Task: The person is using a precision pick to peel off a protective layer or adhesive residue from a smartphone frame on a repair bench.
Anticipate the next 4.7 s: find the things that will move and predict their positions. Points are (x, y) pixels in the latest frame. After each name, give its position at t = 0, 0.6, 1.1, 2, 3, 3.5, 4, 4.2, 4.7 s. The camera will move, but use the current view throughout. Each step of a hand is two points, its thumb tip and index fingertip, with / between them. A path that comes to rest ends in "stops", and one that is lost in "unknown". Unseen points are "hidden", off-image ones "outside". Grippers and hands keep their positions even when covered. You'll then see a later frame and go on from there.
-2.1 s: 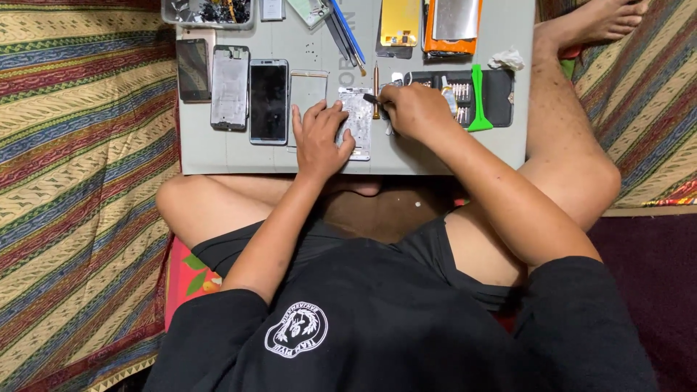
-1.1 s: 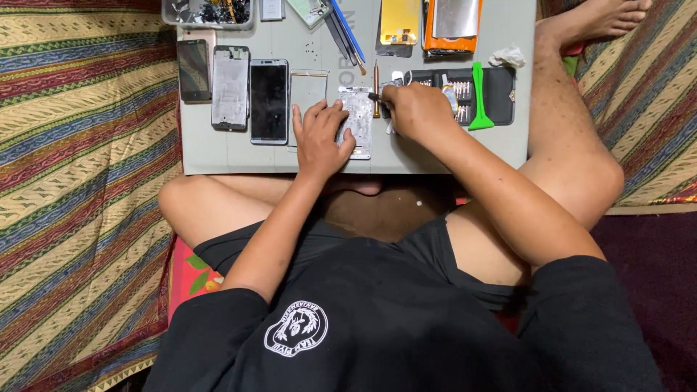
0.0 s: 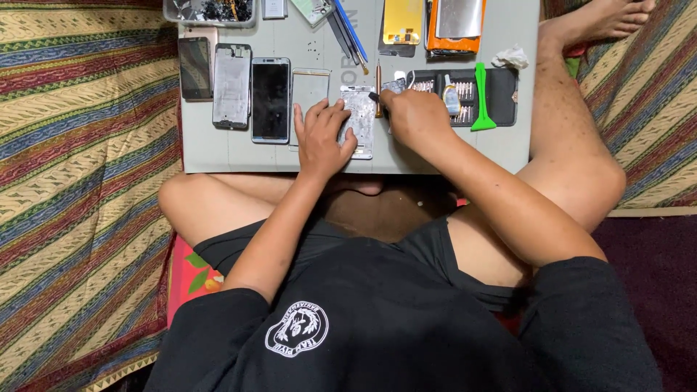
black precision pick: (377, 99) (379, 109) (378, 102) (375, 101) (381, 105) (387, 106) (415, 74) (409, 64) (399, 86)
left hand: (351, 128)/(349, 113) (351, 128)/(349, 113) (350, 129)/(349, 114) (351, 128)/(348, 113) (351, 127)/(349, 112) (362, 117)/(357, 100) (348, 103)/(346, 100) (351, 96)/(336, 100) (377, 123)/(360, 95)
right hand: (396, 108)/(389, 104) (400, 114)/(392, 110) (399, 114)/(391, 104) (393, 107)/(386, 104) (396, 110)/(388, 103) (397, 110)/(389, 106) (407, 79)/(416, 94) (396, 73)/(408, 87) (386, 89)/(384, 82)

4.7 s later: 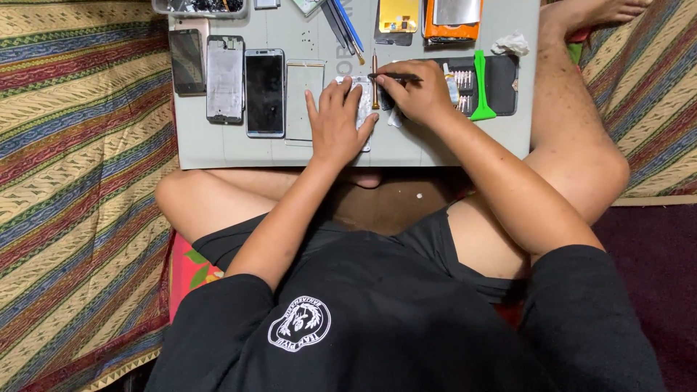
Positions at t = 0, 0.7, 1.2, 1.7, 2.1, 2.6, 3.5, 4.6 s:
black precision pick: (396, 76) (403, 54) (380, 94) (383, 102) (379, 102) (384, 129) hidden hidden
left hand: (374, 116)/(356, 87) (374, 115)/(356, 86) (366, 116)/(357, 86) (366, 116)/(354, 92) (364, 125)/(353, 90) (359, 139)/(353, 90) stops
right hand: (383, 80)/(380, 73) (397, 63)/(401, 61) (403, 103)/(385, 88) (404, 108)/(389, 99) (405, 114)/(387, 101) (403, 132)/(392, 128) (378, 101)/(387, 96) (381, 98)/(389, 96)

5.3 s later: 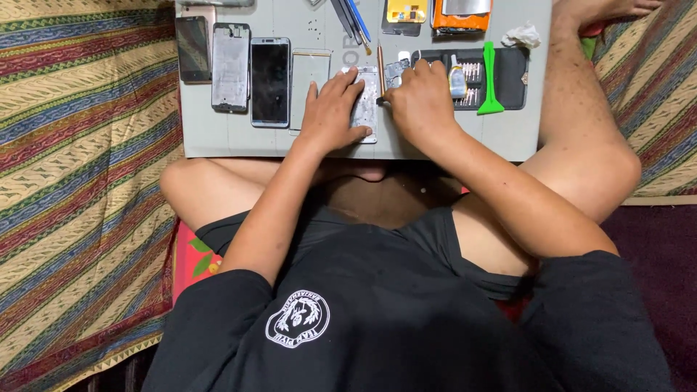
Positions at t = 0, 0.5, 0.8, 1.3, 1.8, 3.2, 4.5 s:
black precision pick: (381, 101) (380, 109) (377, 102) (403, 90) (402, 122) (407, 129) (401, 116)
left hand: (365, 132)/(358, 82) (364, 133)/(357, 83) (364, 133)/(357, 83) (364, 137)/(356, 83) (358, 129)/(335, 86) (369, 118)/(358, 106) (368, 120)/(357, 108)
right hand: (395, 96)/(394, 92) (392, 105)/(394, 104) (392, 101)/(389, 93) (394, 92)/(391, 90) (389, 119)/(385, 119) (397, 116)/(390, 115) (390, 105)/(388, 101)

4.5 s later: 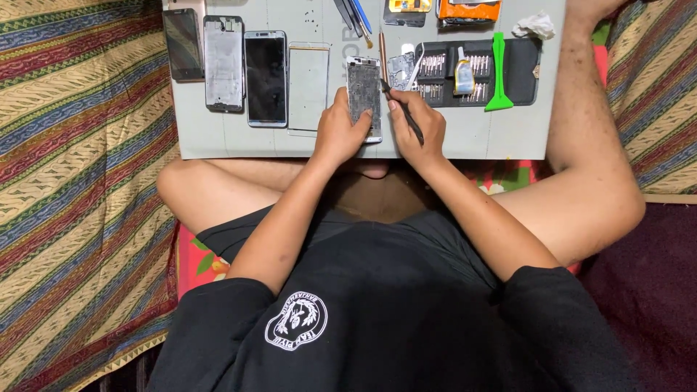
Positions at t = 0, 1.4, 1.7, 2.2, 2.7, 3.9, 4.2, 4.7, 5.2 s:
black precision pick: (405, 112) (453, 102) (451, 104) (401, 129) (399, 98) (411, 111) (409, 113) (407, 117) (404, 117)
gold screwdriver: (383, 60) (449, 73) stops
silver tweezers: (414, 72) (414, 72) (414, 72) (411, 93) (406, 75) (396, 67) stops
small gray metal phone plate: (401, 71) (401, 71) (401, 71) (397, 97) (390, 83) (404, 48) stops
small white tube: (408, 52) (408, 52) (408, 52) (408, 52) (400, 59) (407, 78) stops
right hand: (394, 100)/(392, 96) (445, 99)/(449, 103) (438, 93)/(448, 97) (399, 109)/(405, 117) (389, 102)/(394, 109) (398, 101)/(395, 102) stops

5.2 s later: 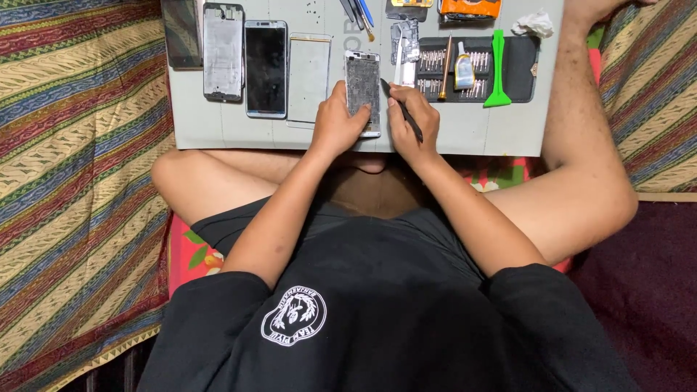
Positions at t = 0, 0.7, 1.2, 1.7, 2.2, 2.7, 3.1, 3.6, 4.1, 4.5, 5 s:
black precision pick: (404, 111) (408, 118) (407, 119) (407, 119) (415, 121) (414, 124) (398, 128) (398, 127) (346, 186) (342, 216) (348, 195)
right hand: (394, 96)/(390, 97) (397, 103)/(392, 106) (395, 105)/(391, 109) (394, 105)/(390, 107) (396, 110)/(395, 114) (397, 111)/(395, 117) (385, 115)/(384, 110) (387, 112)/(384, 109) (323, 175)/(321, 176) (308, 206)/(308, 212) (323, 181)/(321, 186)

